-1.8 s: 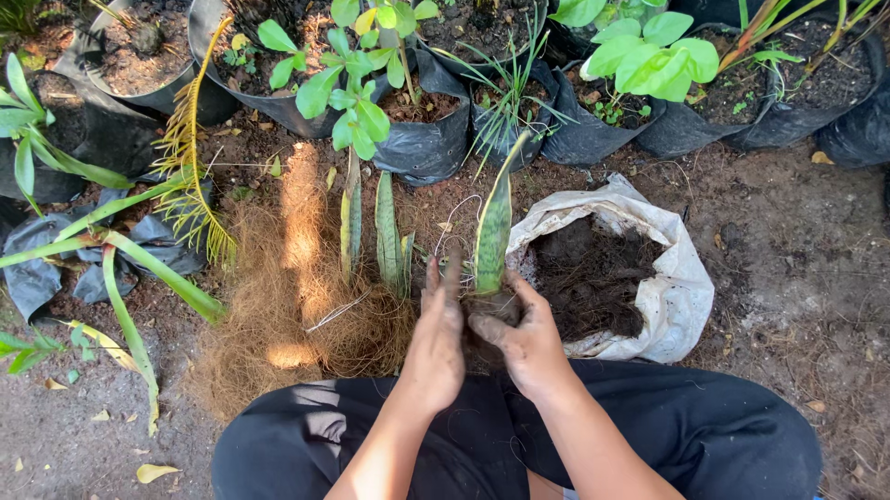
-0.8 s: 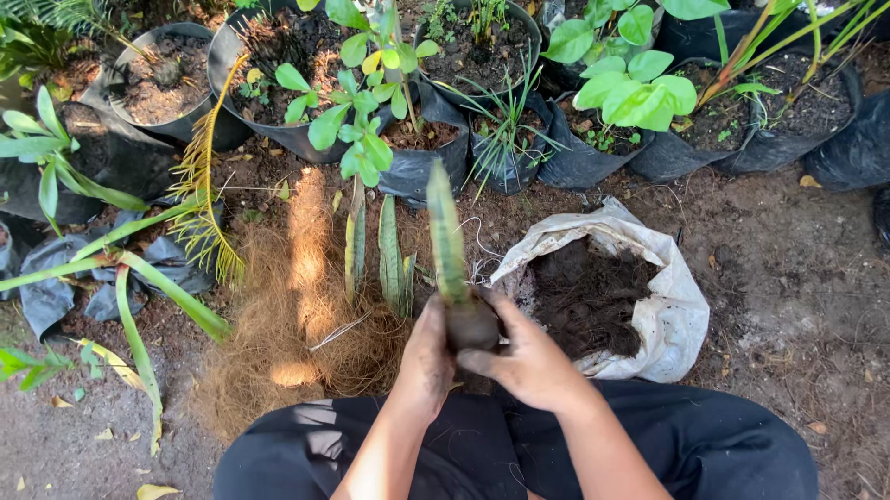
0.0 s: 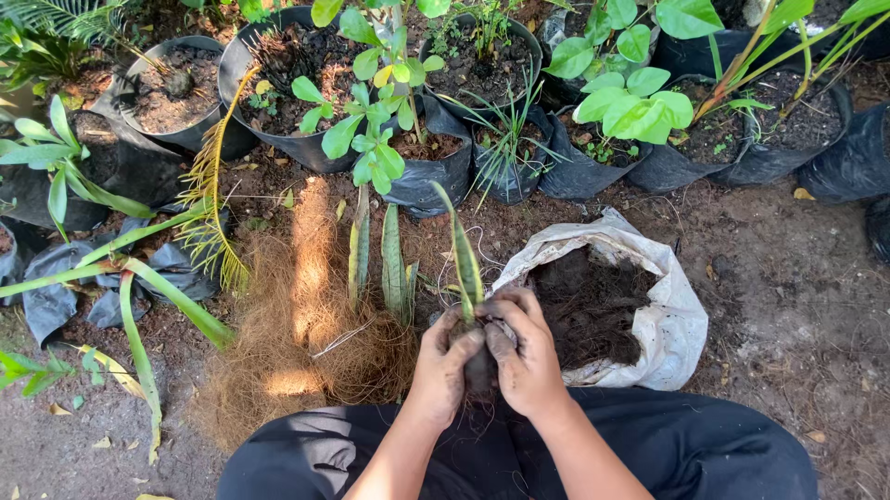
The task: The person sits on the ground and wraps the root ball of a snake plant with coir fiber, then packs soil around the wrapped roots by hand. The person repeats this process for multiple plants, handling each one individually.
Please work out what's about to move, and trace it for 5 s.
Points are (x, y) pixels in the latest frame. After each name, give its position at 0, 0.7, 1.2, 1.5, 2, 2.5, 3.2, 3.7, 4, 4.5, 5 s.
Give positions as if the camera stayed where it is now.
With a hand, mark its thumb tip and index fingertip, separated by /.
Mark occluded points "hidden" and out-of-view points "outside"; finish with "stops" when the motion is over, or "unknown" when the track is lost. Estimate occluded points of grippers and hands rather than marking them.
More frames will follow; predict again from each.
snake plant with soil root ball: (471, 306) (463, 306) (464, 301) (462, 302) (453, 295) (454, 296) (461, 295) (468, 295) (456, 298) (450, 299) (461, 299)
left hand: (476, 327)/(479, 310) (461, 322)/(462, 302) (478, 328)/(466, 300) (474, 322)/(469, 304) (479, 328)/(462, 303) (446, 314)/(451, 294) (436, 328)/(437, 292) (449, 324)/(446, 294) (479, 327)/(470, 299) (456, 322)/(458, 304) (438, 311)/(440, 289)
right hand: (481, 327)/(479, 302) (452, 398)/(468, 304) (457, 375)/(476, 299) (464, 380)/(472, 300) (465, 378)/(467, 292) (468, 376)/(468, 296) (470, 346)/(472, 308) (475, 331)/(479, 308) (489, 320)/(475, 302) (479, 335)/(478, 306) (451, 340)/(465, 292)

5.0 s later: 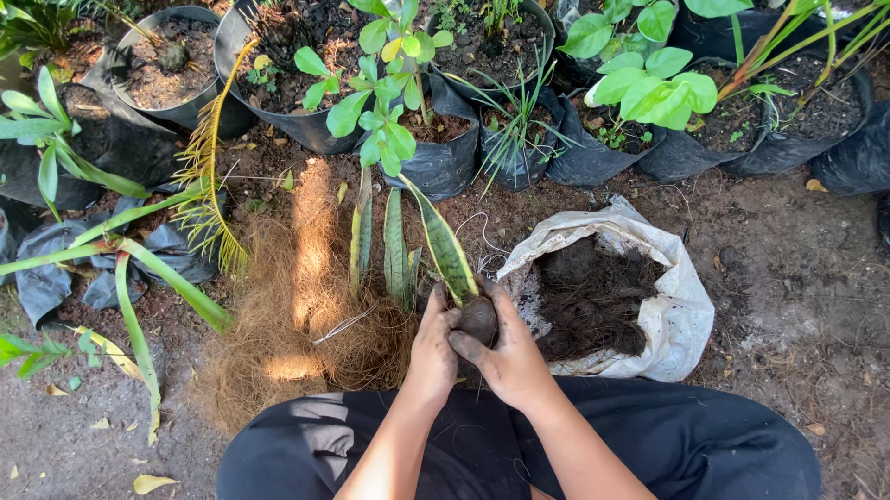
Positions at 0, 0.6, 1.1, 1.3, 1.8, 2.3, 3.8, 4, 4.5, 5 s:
snake plant with soil root ball: (466, 292) (470, 303) (470, 300) (493, 292) (501, 296) (489, 290) (473, 285) (463, 275) (456, 272) (470, 273)
clump of dark fibrous soil: hidden hidden hidden hidden (600, 276) (591, 277) (539, 285) (533, 293) (552, 291) (585, 272)
left hand: (442, 304)/(444, 280) (478, 315)/(474, 284) (480, 319)/(482, 307) (498, 321)/(484, 290) (508, 327)/(485, 279) (498, 318)/(507, 310) (511, 332)/(482, 294) (476, 306)/(475, 293) (467, 303)/(464, 292) (468, 298)/(475, 299)
right hand: (455, 335)/(470, 285) (502, 316)/(473, 304) (525, 286)/(533, 265) (558, 282)/(580, 252) (597, 299)/(597, 258) (620, 255)/(615, 244) (520, 311)/(515, 297) (555, 289)/(545, 269) (581, 284)/(569, 262) (594, 265)/(596, 244)

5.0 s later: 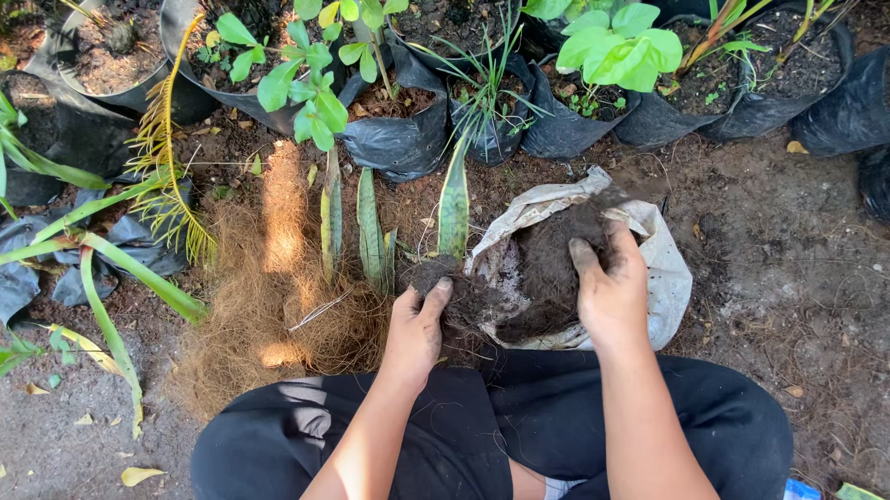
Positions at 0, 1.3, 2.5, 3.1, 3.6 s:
snake plant with soil root ball: (448, 258) (458, 271) (439, 281) (462, 282) (464, 292)
left hand: (446, 284)/(455, 285) (417, 285)/(444, 250) (469, 299)/(456, 274) (431, 288)/(422, 255) (485, 317)/(459, 273)
right hand: (571, 246)/(573, 224) (490, 323)/(479, 305) (471, 299)/(460, 278) (474, 299)/(467, 286) (496, 293)/(478, 300)

